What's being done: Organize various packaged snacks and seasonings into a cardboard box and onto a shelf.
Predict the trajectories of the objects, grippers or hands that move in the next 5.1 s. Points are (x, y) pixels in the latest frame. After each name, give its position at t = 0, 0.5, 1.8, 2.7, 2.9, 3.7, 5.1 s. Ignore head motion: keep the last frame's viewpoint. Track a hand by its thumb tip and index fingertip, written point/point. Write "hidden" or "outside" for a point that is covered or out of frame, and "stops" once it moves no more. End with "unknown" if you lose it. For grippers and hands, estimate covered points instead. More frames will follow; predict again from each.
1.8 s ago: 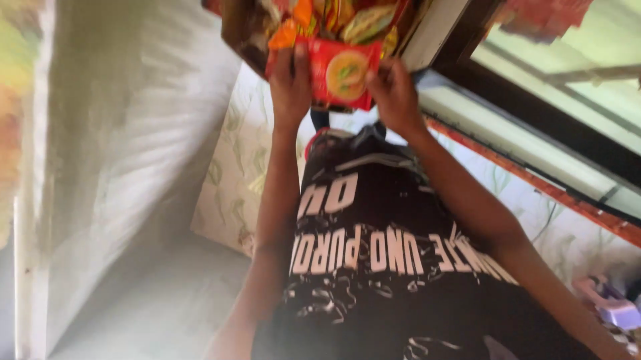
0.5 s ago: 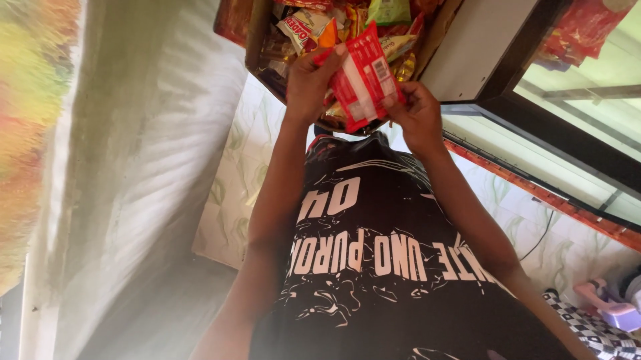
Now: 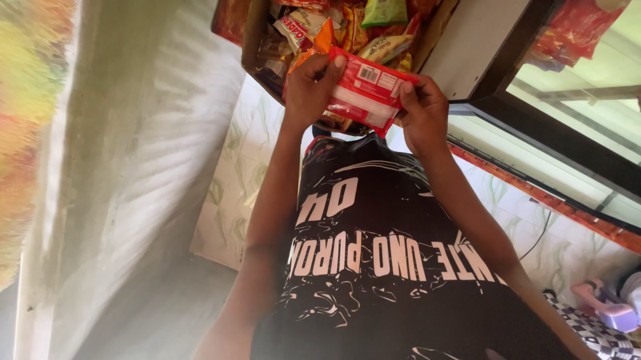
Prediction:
red Lucky Me chicken noodle packet: (366, 92) (361, 92) (358, 88) (364, 97) (366, 95) (376, 107) (514, 101)
left hand: (343, 61)/(337, 69) (324, 60)/(336, 75) (333, 58)/(347, 52) (342, 63)/(355, 66) (337, 59)/(355, 58) (364, 129)/(371, 100) (502, 123)/(500, 97)
right hand: (409, 83)/(402, 80) (403, 94)/(398, 80) (354, 133)/(351, 122) (384, 107)/(384, 90) (388, 105)/(387, 90) (420, 79)/(406, 79) (513, 135)/(514, 126)

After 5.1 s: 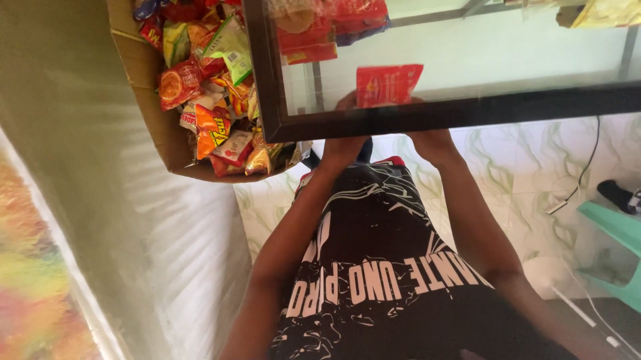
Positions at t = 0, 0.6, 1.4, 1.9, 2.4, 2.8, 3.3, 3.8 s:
red Lucky Me chicken noodle packet: (388, 88) (316, 21) (306, 14) (310, 13) (292, 17) (299, 22) hidden hidden
left hand: (374, 122)/(360, 100) (332, 63)/(277, 54) (340, 47)/(290, 29) (331, 45)/(299, 32) (333, 61)/(286, 47) (344, 149)/(328, 119) (237, 137)/(235, 127) (198, 16)/(196, 8)
right hand: (400, 120)/(399, 110) (332, 30)/outside (299, 4)/outside (304, 31)/outside (314, 51)/(313, 22) (334, 133)/(334, 120) (258, 160)/(249, 148) (229, 11)/(223, 1)

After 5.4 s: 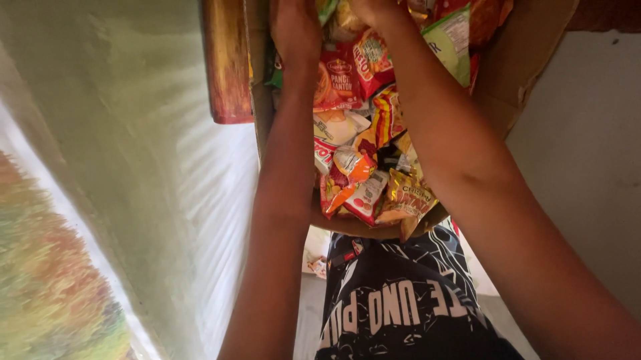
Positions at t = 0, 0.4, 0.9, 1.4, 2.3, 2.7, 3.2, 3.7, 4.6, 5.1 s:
red and blue Ho-Mi noodle packet: hidden (289, 41) (319, 177) (361, 247) (339, 292) (338, 287) (332, 283) (341, 302) (353, 288) (358, 279)
blue noodle packet: hidden (341, 28) (371, 177) (338, 175) hidden hidden hidden hidden hidden hidden
light green Tater snack bag: (449, 45) (451, 87) (540, 217) outside stops
red snack bag with orange print: (374, 60) (380, 108) (474, 176) (317, 201) (317, 201) (317, 201) hidden hidden hidden hidden
left hand: outside (330, 69)/(333, 61) (341, 205)/(347, 192) (329, 251)/(323, 226) (303, 281)/(314, 270) (313, 285)/(317, 267) (310, 288)/(321, 267) (317, 301)/(330, 279) (361, 340)/(343, 291) (343, 309)/(331, 273)
right hand: outside (360, 44)/(368, 47) (405, 188)/(406, 166) (368, 284)/(392, 218) (357, 315)/(356, 285) (365, 300)/(360, 273) (361, 299)/(357, 288) (376, 304)/(366, 278) (376, 279)/(365, 261) (390, 283)/(382, 265)

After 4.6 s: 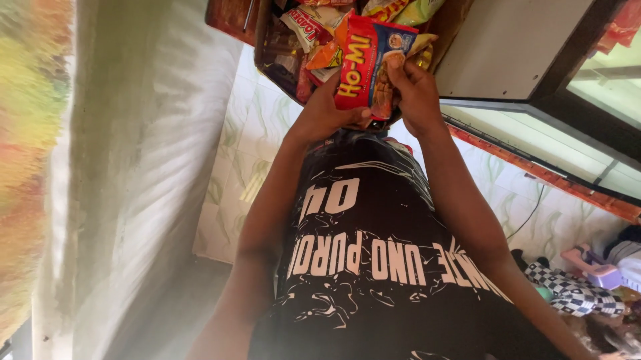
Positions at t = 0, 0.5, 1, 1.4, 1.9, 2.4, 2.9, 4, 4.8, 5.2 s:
red and blue Ho-Mi noodle packet: (371, 68) (378, 58) (369, 87) (369, 85) (367, 85) (376, 83) (378, 66) (381, 67) (361, 69) (378, 67)
left hand: (369, 111)/(360, 69) (357, 85)/(349, 61) (339, 56)/(341, 66) (331, 54)/(344, 55) (335, 55)/(344, 62) (335, 53)/(348, 59) (329, 63)/(360, 54) (337, 55)/(366, 44) (343, 59)/(351, 47) (342, 62)/(355, 49)
right hand: (393, 65)/(383, 62) (407, 66)/(403, 50) (406, 74)/(399, 100) (410, 68)/(396, 85) (410, 71)/(396, 74) (425, 70)/(407, 72) (425, 68)/(411, 57) (425, 74)/(415, 62) (390, 113)/(398, 93) (398, 100)/(411, 65)

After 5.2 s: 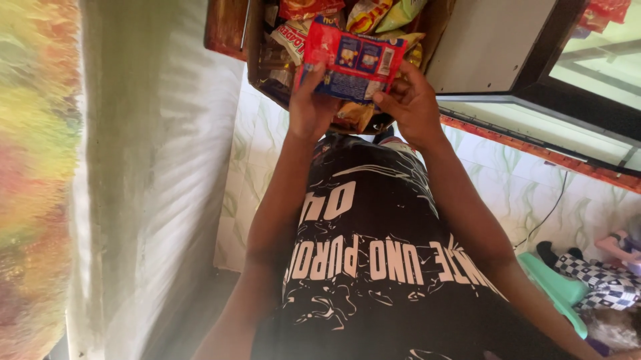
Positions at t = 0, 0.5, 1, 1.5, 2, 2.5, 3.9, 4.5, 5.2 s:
red and blue Ho-Mi noodle packet: (353, 66) (358, 101) (361, 92) (359, 95) (362, 103) (361, 71) (366, 93) (370, 88) (364, 92)
left hand: (316, 65)/(328, 51) (328, 70)/(338, 65) (325, 64)/(338, 72) (314, 60)/(330, 58) (329, 68)/(341, 87) (319, 64)/(334, 61) (326, 65)/(344, 71) (355, 101)/(333, 49) (359, 109)/(356, 88)
right hand: (375, 98)/(386, 61) (391, 80)/(387, 70) (402, 58)/(400, 58) (406, 64)/(397, 59) (395, 62)/(395, 64) (388, 80)/(378, 88) (407, 58)/(395, 65) (414, 53)/(395, 59) (384, 88)/(379, 82)

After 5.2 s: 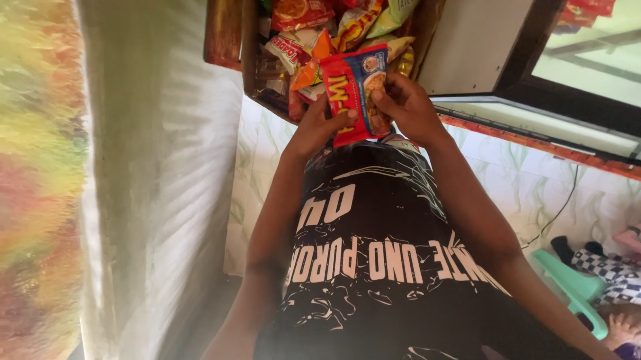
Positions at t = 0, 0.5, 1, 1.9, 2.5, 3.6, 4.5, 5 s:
red and blue Ho-Mi noodle packet: (358, 95) (371, 122) (455, 131) outside outside outside hidden hidden
left hand: (353, 112)/(350, 91) (372, 143)/(371, 111) (455, 159)/(456, 124) outside outside (470, 73)/(490, 37) outside outside
right hand: (377, 90)/(372, 84) (395, 141)/(389, 108) (476, 148)/(468, 128) outside outside (517, 36)/(553, 4) outside outside

